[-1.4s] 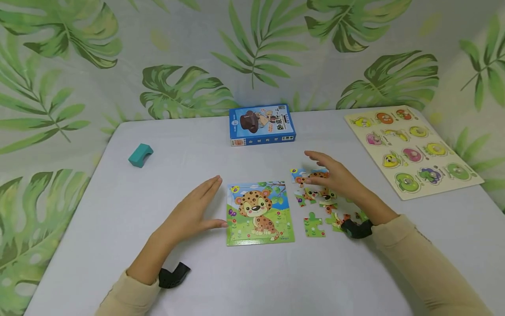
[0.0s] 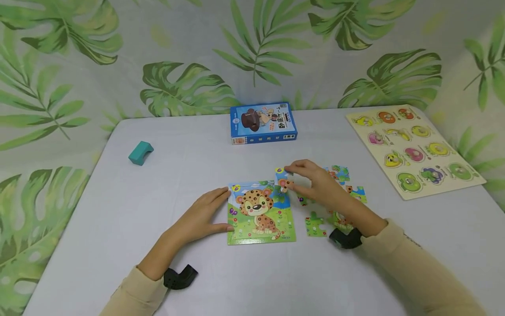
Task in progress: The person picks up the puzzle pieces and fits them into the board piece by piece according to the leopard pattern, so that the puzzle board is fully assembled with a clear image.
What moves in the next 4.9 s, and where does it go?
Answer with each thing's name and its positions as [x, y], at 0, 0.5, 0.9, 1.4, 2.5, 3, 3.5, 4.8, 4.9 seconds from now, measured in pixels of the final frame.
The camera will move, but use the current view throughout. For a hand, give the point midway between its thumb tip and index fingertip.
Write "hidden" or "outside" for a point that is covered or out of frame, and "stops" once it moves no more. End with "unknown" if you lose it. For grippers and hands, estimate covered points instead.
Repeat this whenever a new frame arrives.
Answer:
puzzle piece with yellow bird: [285, 177] [252, 198] [247, 195] [243, 193] stops
puzzle piece with leopard forehead: [322, 174] [322, 174] [322, 174] [322, 174] [322, 174] [322, 174] [321, 174] [258, 191] [257, 192]
right hand: [289, 178] [258, 198] [251, 195] [246, 193] [325, 162] [328, 169] [327, 173] [267, 194] [264, 194]

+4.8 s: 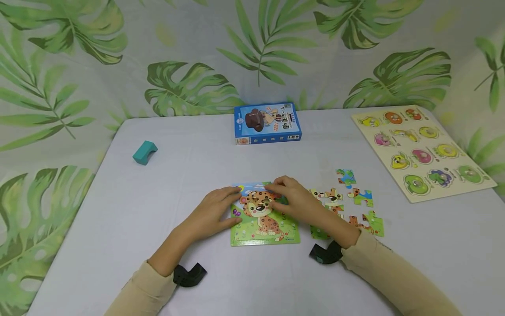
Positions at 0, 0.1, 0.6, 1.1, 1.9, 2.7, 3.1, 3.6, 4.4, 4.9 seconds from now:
puzzle piece with sky and leaves: [346, 177] [346, 177] [346, 177] [346, 177] [346, 177] [345, 176] [347, 177] [321, 176] [282, 193] [280, 193]
left hand: [245, 205] [246, 205] [253, 207] [253, 208] [253, 209] [253, 208] [252, 208] [255, 207] [272, 212] [274, 209]
right hand: [270, 195] [267, 195] [265, 194] [265, 197] [340, 163] [347, 176] [347, 177] [322, 179] [278, 195] [278, 197]

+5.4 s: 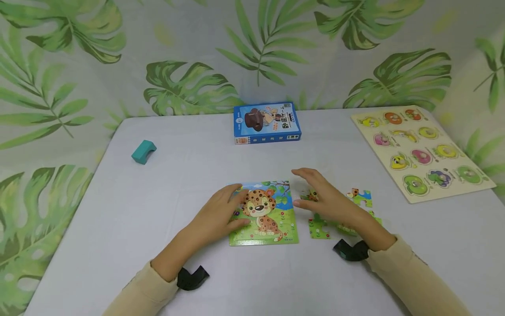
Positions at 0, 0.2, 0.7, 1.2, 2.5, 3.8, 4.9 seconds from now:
puzzle piece with cheek and berries: [311, 197] [311, 197] [311, 197] [311, 196] [249, 210] stops
left hand: [252, 205] [240, 203] [238, 211] unknown
right hand: [295, 186] [309, 186] [315, 194] [313, 196] [254, 210] [255, 209] [332, 196]

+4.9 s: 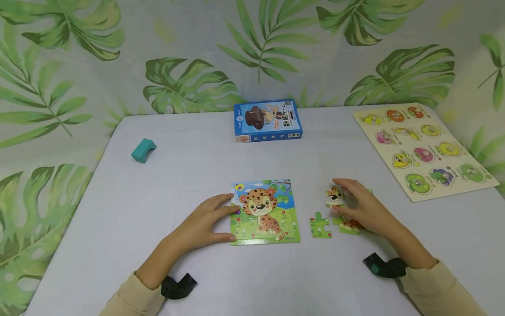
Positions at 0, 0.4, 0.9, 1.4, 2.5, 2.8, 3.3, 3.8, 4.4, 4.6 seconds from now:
puzzle piece with leopard nose: [335, 198] [335, 198] [335, 195] [304, 192] [264, 210] stops
left hand: [242, 222] [242, 222] [241, 222] [242, 222] [258, 227] [258, 228] unknown
right hand: [334, 195] [335, 198] [333, 195] [305, 192] [263, 209] [265, 211] [294, 195] [355, 186] [360, 192] [358, 194]

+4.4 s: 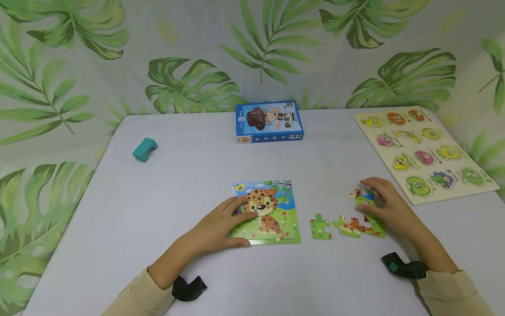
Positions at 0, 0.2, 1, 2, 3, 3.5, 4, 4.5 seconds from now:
puzzle piece with spots and water: [363, 197] [363, 196] [340, 192] [282, 207] stops
puzzle piece with green grass: [321, 228] [321, 228] [321, 228] [321, 228] [321, 228] [321, 228] [322, 227] [293, 221]
right hand: [360, 194] [358, 196] [337, 193] [276, 212] [317, 211] [321, 220] [320, 226] [296, 217]

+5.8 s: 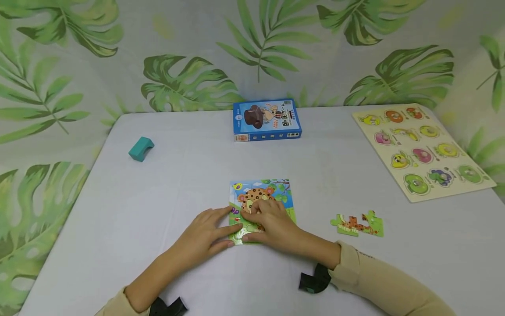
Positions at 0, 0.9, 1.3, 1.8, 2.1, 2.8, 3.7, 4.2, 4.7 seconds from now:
puzzle piece with leopard paws: [346, 225] [346, 225] [346, 225] [346, 225] [346, 225] [303, 224] [265, 228] stops
left hand: [242, 235] [241, 234] [241, 235] [241, 234] [241, 235] [242, 233] [251, 237] stops
right hand: [245, 225] [321, 205] [347, 214] [350, 223] [348, 225] [305, 224] [263, 228] [266, 230] [309, 213]

